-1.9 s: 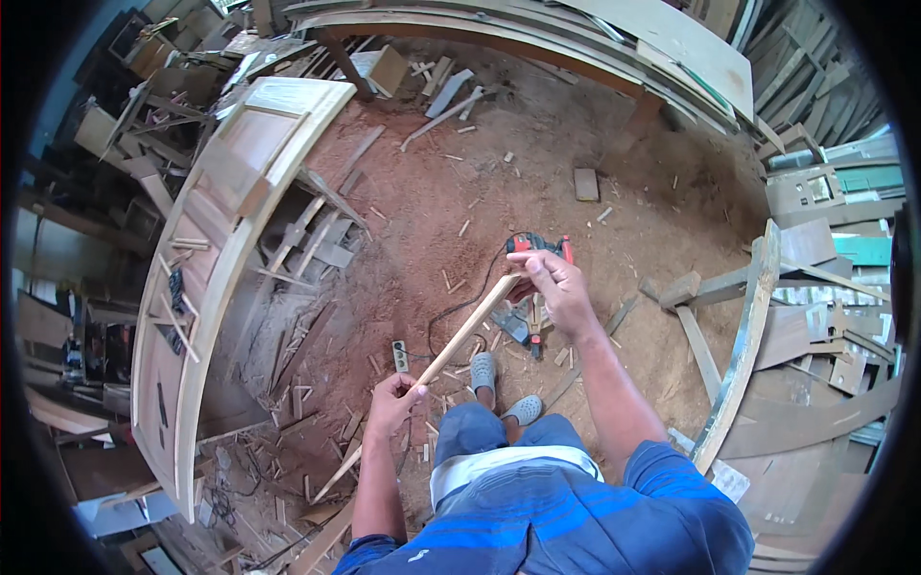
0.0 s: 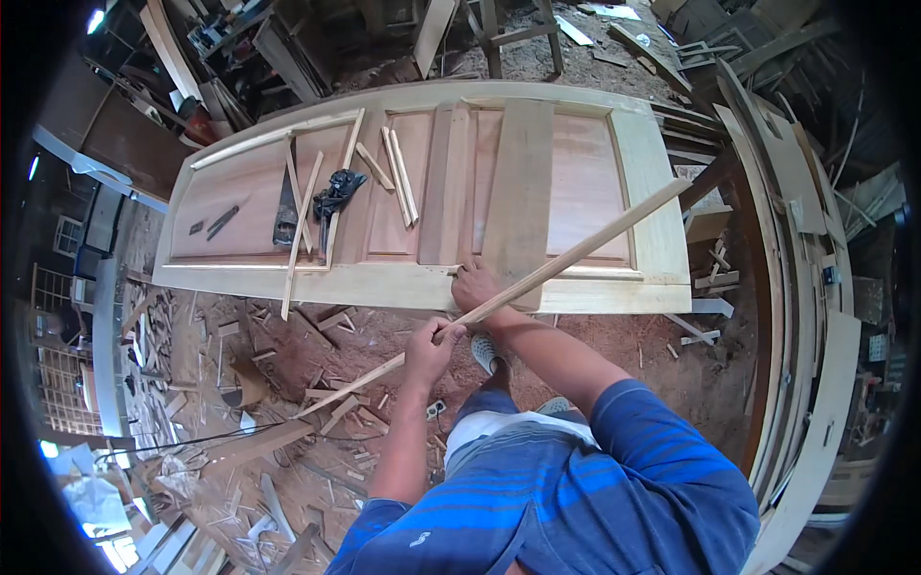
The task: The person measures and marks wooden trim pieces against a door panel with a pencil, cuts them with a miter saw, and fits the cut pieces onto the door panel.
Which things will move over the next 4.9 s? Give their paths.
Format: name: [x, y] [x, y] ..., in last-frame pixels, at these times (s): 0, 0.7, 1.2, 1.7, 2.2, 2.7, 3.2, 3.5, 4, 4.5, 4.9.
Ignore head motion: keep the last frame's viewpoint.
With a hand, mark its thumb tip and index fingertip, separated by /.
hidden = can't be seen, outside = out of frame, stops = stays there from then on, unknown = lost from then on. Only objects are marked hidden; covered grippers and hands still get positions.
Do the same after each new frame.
long thin wooden trim strip: [463, 322] [474, 255] [558, 234] [598, 259] [568, 302] [595, 299] [635, 300] [637, 300] [637, 298] [634, 295] [634, 262]
dark green pencil: hidden hidden [424, 281] [647, 198] [624, 232] [625, 186] [614, 168] [612, 166] [611, 167] [616, 164] [620, 165]
left hand: [462, 326]/[453, 329] [478, 254]/[462, 276] [576, 222]/[552, 260] [597, 266]/[576, 295] [538, 347]/[532, 362] [588, 331]/[579, 351] [636, 319]/[624, 334] [640, 318]/[631, 332] [635, 321]/[628, 333] [641, 287]/[632, 292] [650, 262]/[638, 257]
right hand: [458, 288]/[461, 284] [437, 305]/[437, 300] [432, 293]/[433, 290] [631, 205]/[623, 204] [612, 231]/[609, 243] [615, 190]/[624, 176] [610, 179]/[612, 151] stops

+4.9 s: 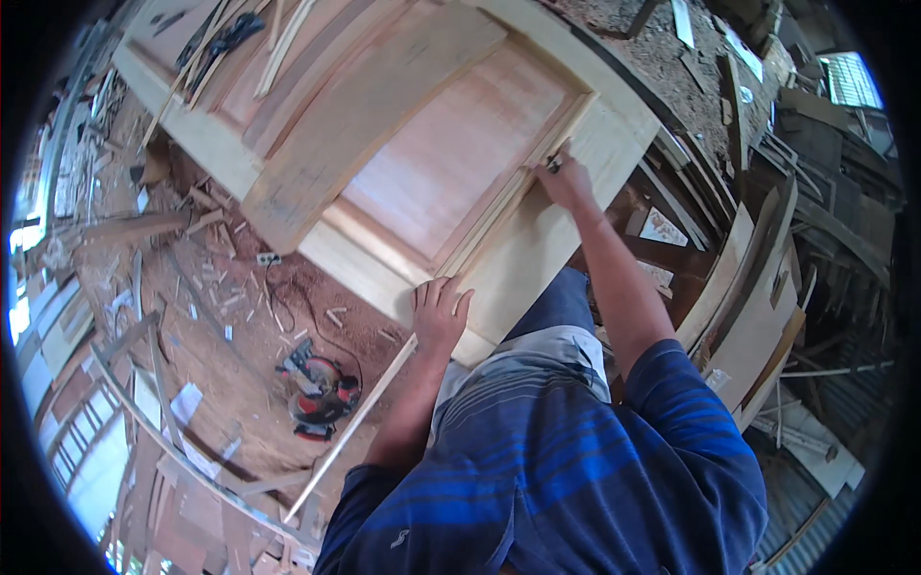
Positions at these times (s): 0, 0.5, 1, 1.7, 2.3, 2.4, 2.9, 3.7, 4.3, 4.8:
long thin wooden trim strip: [458, 276] [466, 259] [432, 315] [429, 313] [433, 313] [434, 314] [439, 316] [441, 315] [443, 310] [442, 303]
dark green pencil: [553, 162] [607, 121] [612, 101] [606, 90] [447, 222] [419, 257] [410, 281] [406, 285] [399, 270] [514, 192]
left hand: [470, 293]/[459, 277] [463, 275]/[459, 265] [472, 272]/[469, 262] [470, 266]/[466, 254] [480, 262]/[473, 247] [485, 266]/[477, 245] [492, 266]/[481, 245] [493, 266]/[483, 248] [490, 269]/[481, 248] [478, 265]/[475, 248]
right hand: [532, 165]/[568, 143] [594, 117]/[596, 115] [593, 100]/[595, 101] [588, 92]/[594, 94] [419, 194]/[447, 217] [397, 245]/[422, 256] [412, 293]/[425, 277] [407, 296]/[424, 281] [398, 287]/[418, 272] [514, 207]/[511, 193]

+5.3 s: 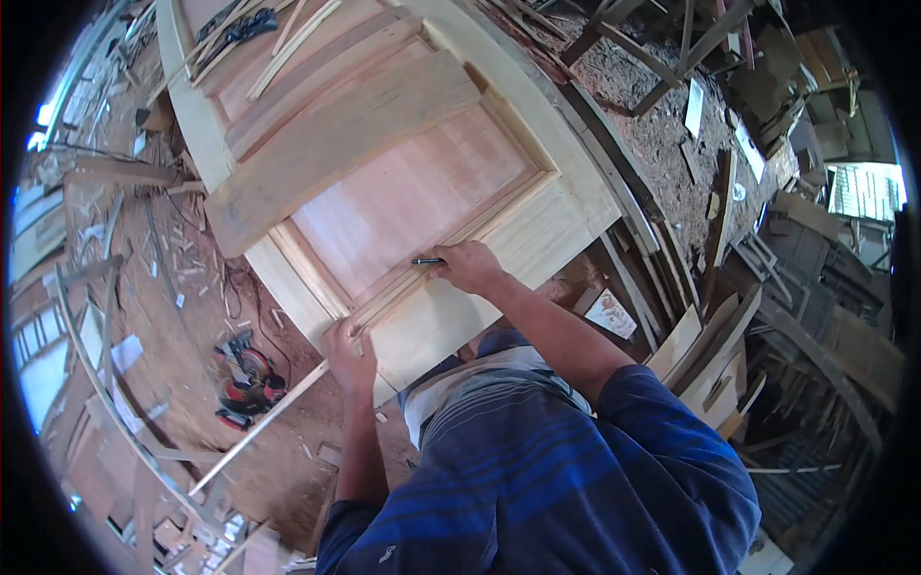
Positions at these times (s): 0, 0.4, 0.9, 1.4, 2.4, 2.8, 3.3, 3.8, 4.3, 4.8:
long thin wooden trim strip: [360, 325] [351, 332] [346, 346] [334, 358] [229, 432] [245, 408] [238, 428] [242, 432] [242, 437] [240, 440]
dark green pencil: [429, 262] [419, 264] [433, 260] [452, 268] [186, 352] [181, 438] [207, 428] [217, 418] [218, 425] [216, 431]
left hand: [370, 331]/[357, 319] [347, 342]/[312, 339] [353, 337]/[329, 347] [338, 363]/[327, 365] [242, 436]/[247, 422] [249, 432]/[245, 415] [252, 443]/[223, 431] [257, 445]/[228, 438] [256, 448]/[228, 442] [252, 451]/[226, 445]
right hand: [432, 274]/[435, 258] [426, 274]/[430, 262] [430, 272]/[433, 257] [437, 276]/[439, 255] [180, 345]/[144, 318] [145, 438]/[174, 407] [220, 449]/[222, 442] [232, 439]/[234, 436] [231, 443]/[234, 442] [228, 449]/[232, 447]

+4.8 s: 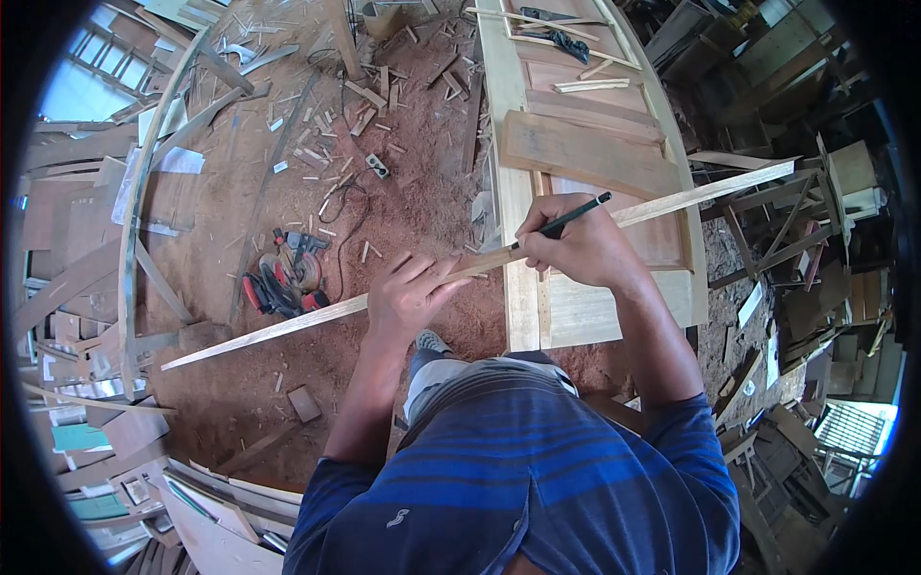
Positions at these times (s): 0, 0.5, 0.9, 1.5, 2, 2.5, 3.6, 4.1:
long thin wooden trim strip: [479, 263] [474, 255] [426, 261] [343, 231] [267, 147] [208, 103] [179, 126] [172, 151]
dark green pencil: [563, 220] [531, 243] [472, 250] [415, 153] [299, 71] [222, 41] [167, 103] [151, 145]
left hand: [462, 285]/[456, 255] [439, 283]/[433, 257] [402, 285]/[386, 273] [323, 269]/[307, 285] [263, 201]/[258, 223] [213, 146]/[212, 169] [191, 134]/[201, 145] [192, 150]/[192, 154]
right hand: [525, 246]/[529, 248] [496, 219]/[509, 206] [449, 245]/[470, 241] [385, 160]/[403, 159] [279, 84]/[286, 79] [212, 54]/[213, 49] [171, 106]/[168, 111] [157, 142]/[152, 148]

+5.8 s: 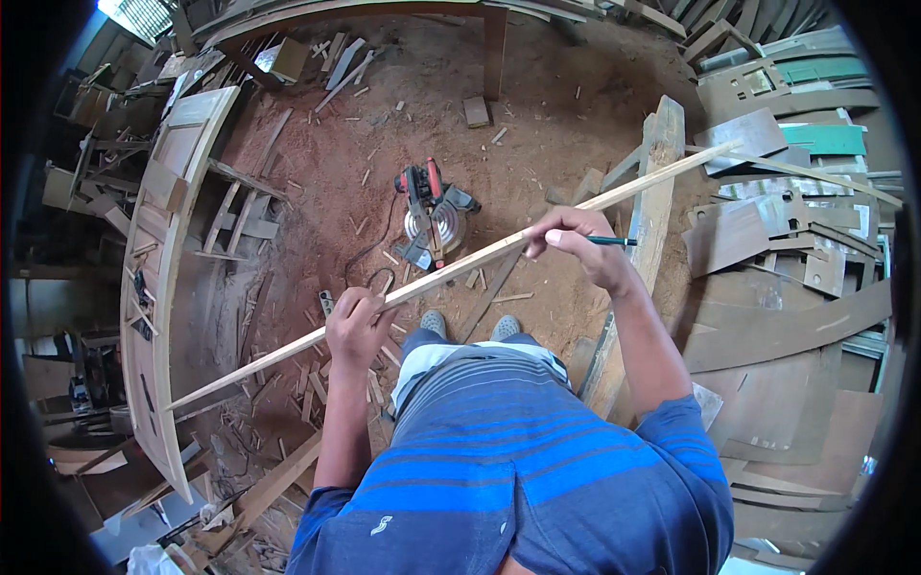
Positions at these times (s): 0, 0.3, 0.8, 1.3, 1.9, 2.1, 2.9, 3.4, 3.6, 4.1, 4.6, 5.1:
long thin wooden trim strip: [453, 269] [439, 280] [419, 287] [425, 276] [395, 276] [388, 276] [405, 270] [426, 263] [426, 247] [401, 186] [304, 161] [288, 171]
dark green pencil: [600, 240] [563, 256] [541, 266] [504, 250] [458, 248] [449, 247] [464, 239] [478, 239] [478, 222] [481, 166] [332, 245] [375, 168]
left hand: [395, 305]/[380, 303] [382, 319]/[365, 316] [367, 320]/[348, 317] [375, 312]/[361, 307] [351, 310]/[337, 313] [346, 309]/[335, 313] [375, 303]/[362, 302] [396, 295]/[387, 294] [397, 279]/[388, 281] [387, 204]/[380, 211] [317, 11]/[303, 33] [170, 153]/[182, 157]
right hand: [551, 231]/[529, 236] [523, 260]/[514, 254] [504, 269]/[495, 264] [477, 254]/[474, 235] [432, 255]/[433, 240] [422, 255]/[424, 240] [443, 246]/[447, 237] [462, 246]/[458, 231] [463, 228]/[459, 212] [460, 153]/[460, 140] [304, 237]/[306, 222] [339, 184]/[347, 164]

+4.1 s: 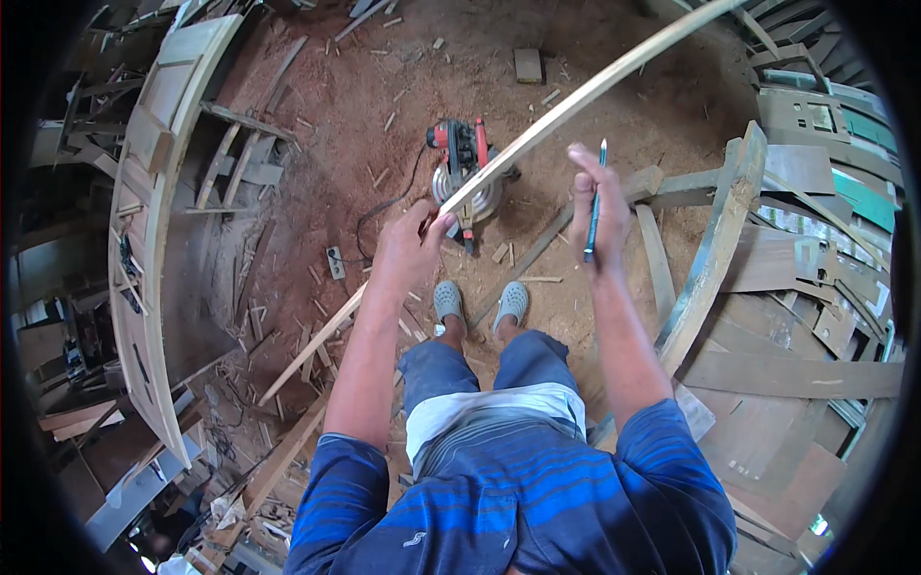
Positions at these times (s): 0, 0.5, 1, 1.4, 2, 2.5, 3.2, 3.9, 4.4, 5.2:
long thin wooden trim strip: [468, 190] [349, 205] [307, 177] [332, 243] [415, 272] [457, 265] [462, 236] [464, 221] [455, 218] [444, 225]
dark green pencil: [596, 204] [379, 294] [461, 198] [440, 231] [494, 217] [510, 219] [510, 205] [534, 185] [530, 180] [525, 180]
left hand: [448, 216]/[435, 219] outside [96, 203]/[120, 196] [278, 242]/[306, 244] [483, 396]/[479, 391] [542, 402]/[537, 382] [456, 296]/[457, 295] [411, 257]/[405, 263] [418, 250]/[408, 248] [413, 256]/[403, 255]
right hand: [571, 177]/[573, 158] [337, 285]/[337, 252] [397, 215]/[409, 176] [409, 234]/[400, 212] [462, 234]/[493, 218] [484, 237]/[511, 220] [487, 215]/[509, 206] [522, 188]/[528, 181] [522, 177]/[524, 167] [516, 176]/[515, 166]

